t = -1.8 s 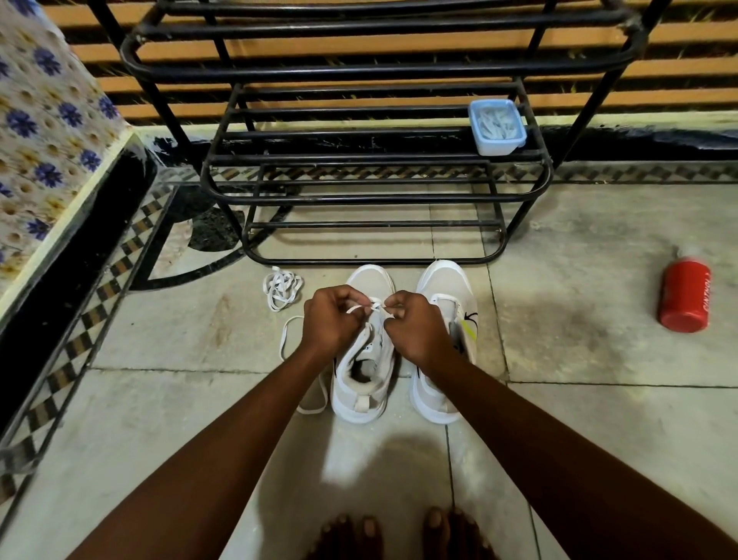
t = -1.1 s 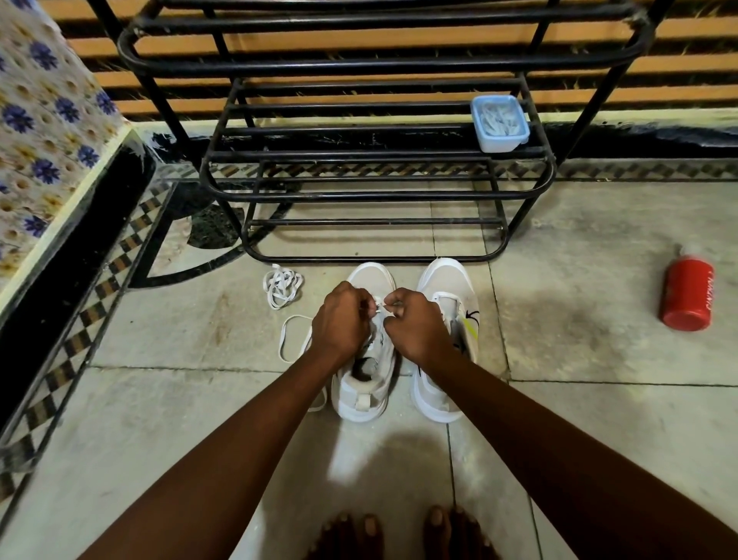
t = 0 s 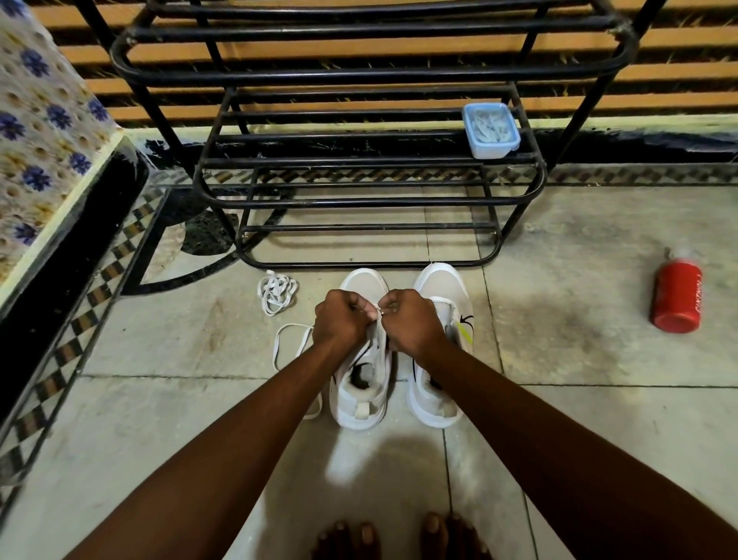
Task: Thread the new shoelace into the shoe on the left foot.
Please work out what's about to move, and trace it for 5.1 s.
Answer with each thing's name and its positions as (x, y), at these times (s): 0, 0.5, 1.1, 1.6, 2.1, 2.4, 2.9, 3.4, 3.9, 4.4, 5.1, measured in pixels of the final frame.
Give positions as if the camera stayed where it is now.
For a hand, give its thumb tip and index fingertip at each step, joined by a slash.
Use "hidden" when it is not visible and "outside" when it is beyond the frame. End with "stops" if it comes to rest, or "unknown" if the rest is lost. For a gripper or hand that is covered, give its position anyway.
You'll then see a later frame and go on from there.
white flat shoelace: (378, 312) (368, 313) (394, 295) (384, 313) (386, 312) (378, 313) (393, 293) (372, 313) (374, 316) (383, 314) (397, 310)
left hand: (364, 318)/(376, 318) (368, 317)/(369, 313) (351, 333)/(361, 307) (349, 332)/(361, 318) (355, 324)/(355, 314) (354, 332)/(353, 313) (360, 328)/(339, 298) (335, 328)/(337, 329) (356, 331)/(348, 308) (378, 345)/(367, 306) (361, 319)/(365, 299)
right hand: (379, 313)/(377, 311) (387, 305)/(381, 304) (442, 266)/(437, 260) (434, 308)/(429, 305) (415, 278)/(417, 277) (409, 311)/(399, 304) (416, 255)/(412, 270) (399, 273)/(400, 289) (405, 259)/(402, 266) (404, 291)/(398, 288) (417, 259)/(416, 266)

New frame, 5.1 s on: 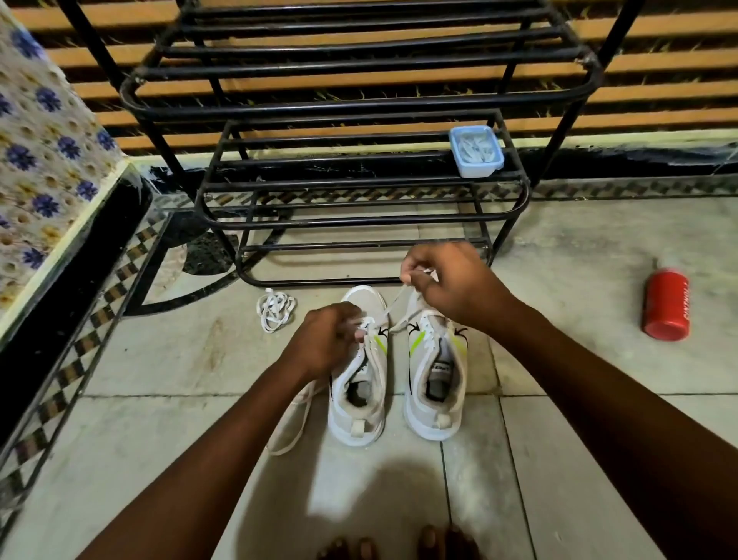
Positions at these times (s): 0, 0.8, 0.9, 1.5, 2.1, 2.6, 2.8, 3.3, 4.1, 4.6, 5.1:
white flat shoelace: (390, 323) (374, 249) (374, 249) (378, 266) (365, 308) (346, 323) (345, 325) (346, 328) (349, 330) (353, 331) (346, 334)
left hand: (357, 334)/(361, 314) (348, 241)/(352, 247) (346, 238)/(351, 244) (357, 267)/(357, 267) (363, 362)/(349, 346) (335, 356)/(342, 347) (336, 355)/(345, 345) (336, 354)/(346, 346) (338, 351)/(347, 341) stops
right hand: (408, 274)/(407, 281) (465, 288)/(458, 295) (466, 303)/(462, 311) (436, 320)/(441, 324) (378, 326)/(385, 323) (353, 330)/(354, 333) (353, 329)/(352, 331) (352, 330)/(355, 337) (355, 335)/(356, 339) (354, 332)/(360, 337) (351, 341)/(355, 341)

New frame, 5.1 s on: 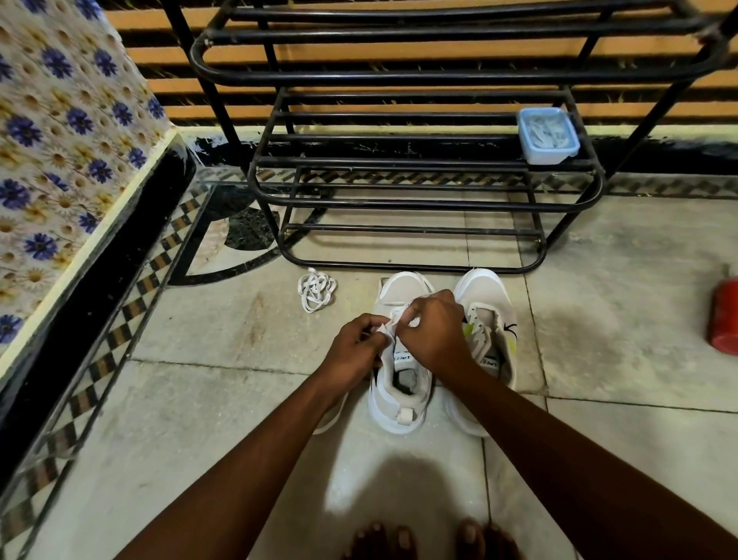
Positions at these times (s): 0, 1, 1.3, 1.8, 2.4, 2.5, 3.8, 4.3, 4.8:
white flat shoelace: (392, 320) (374, 318) (377, 319) (377, 322) (362, 331) (364, 343) (359, 285) (385, 282) (403, 311)
left hand: (387, 339)/(393, 327) (338, 246)/(342, 246) (374, 306)/(370, 310) (380, 322)/(377, 320) (337, 314)/(324, 333) (347, 349)/(335, 350) (293, 321)/(297, 325) (341, 320)/(345, 321) (395, 313)/(393, 312)
right hand: (398, 328)/(400, 328) (407, 349)/(410, 350) (405, 348)/(408, 347) (405, 348)/(408, 348) (408, 350)/(407, 347) (406, 348)/(404, 348) (427, 251)/(426, 258) (422, 277)/(424, 268) (406, 349)/(415, 330)

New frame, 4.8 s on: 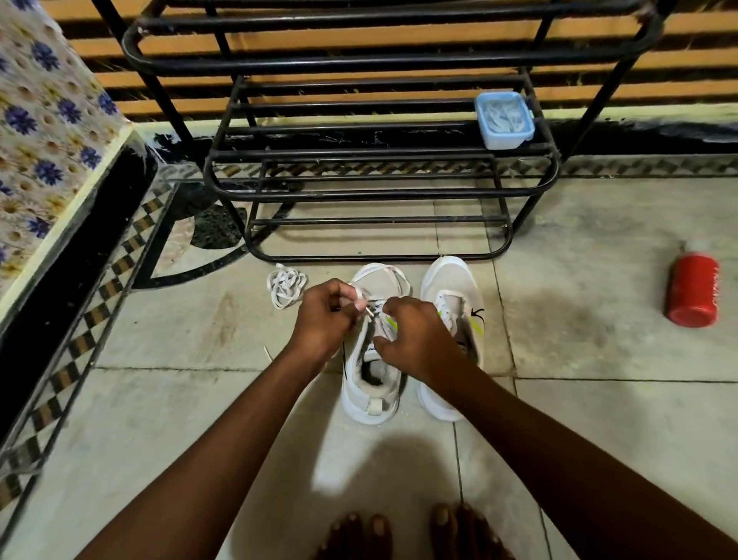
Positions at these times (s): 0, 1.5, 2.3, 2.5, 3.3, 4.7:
white flat shoelace: (369, 303) (378, 305) (380, 304) (379, 303) (383, 300) (398, 298)
left hand: (362, 304)/(359, 303) (379, 319)/(382, 319) (379, 321)/(378, 320) (381, 320)/(376, 319) (367, 323)/(369, 327) (375, 323)/(365, 325)
right hand: (374, 339)/(383, 320) (405, 330)/(398, 310) (402, 315)/(392, 310) (399, 318)/(392, 311) (416, 292)/(410, 285) (418, 259)/(425, 275)

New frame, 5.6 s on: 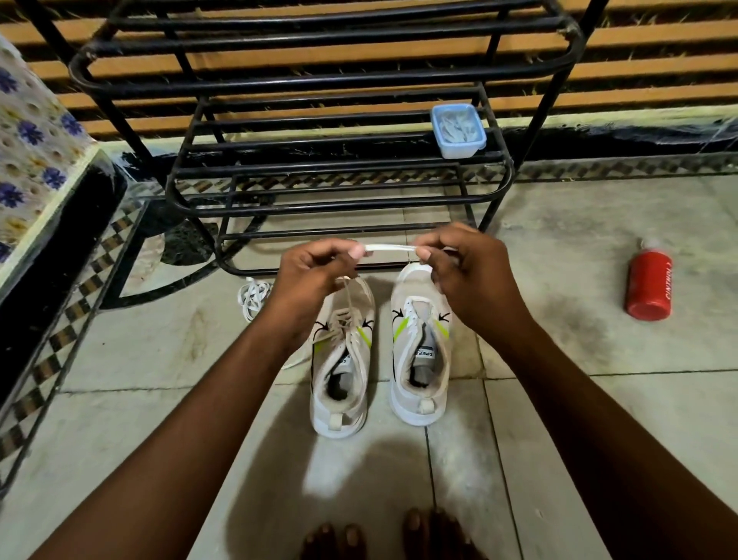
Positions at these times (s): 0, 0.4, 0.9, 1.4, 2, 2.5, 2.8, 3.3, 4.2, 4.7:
white flat shoelace: (381, 248) (359, 262) (369, 318) (345, 314) (331, 322) (330, 321) (329, 323) (331, 322) (308, 313) (308, 330)
left hand: (361, 250)/(365, 251) (319, 250)/(326, 249) (346, 369)/(339, 341) (331, 350)/(335, 340) (328, 350)/(332, 340) (332, 346)/(335, 337) (332, 346)/(334, 335) (335, 348)/(334, 336) (264, 294)/(268, 290) (293, 324)/(292, 327)
right hand: (424, 251)/(417, 255) (445, 307)/(441, 310) (398, 307)/(400, 317) (354, 319)/(357, 321) (338, 330)/(344, 329) (341, 328)/(339, 332) (337, 329)/(335, 331) (343, 324)/(338, 322) (348, 362)/(349, 364) (358, 372)/(353, 358)

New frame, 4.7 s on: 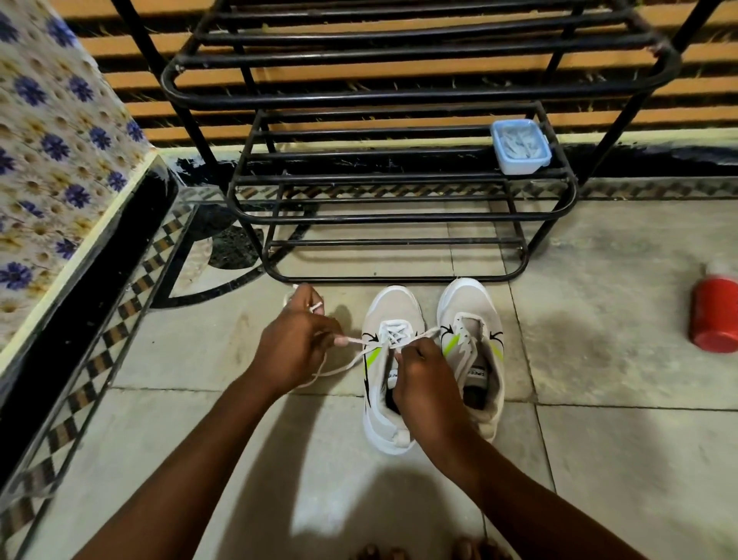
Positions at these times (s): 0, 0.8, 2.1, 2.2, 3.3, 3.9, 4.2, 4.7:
white flat shoelace: (360, 342) (369, 355) (360, 296) (357, 302) (387, 337) (393, 335) stops
left hand: (345, 335)/(344, 338) (354, 370)/(360, 348) (311, 322)/(316, 318) (301, 333)/(306, 332) (392, 346)/(381, 345) (402, 345)/(391, 347) (403, 353)/(395, 356) (399, 371)/(396, 346)
right hand: (406, 388)/(402, 374) (406, 378)/(404, 371) (408, 273)/(413, 281) (411, 273)/(415, 279) (414, 356)/(412, 343) (430, 355)/(423, 340) (421, 347)/(419, 339) (416, 342)/(412, 346)

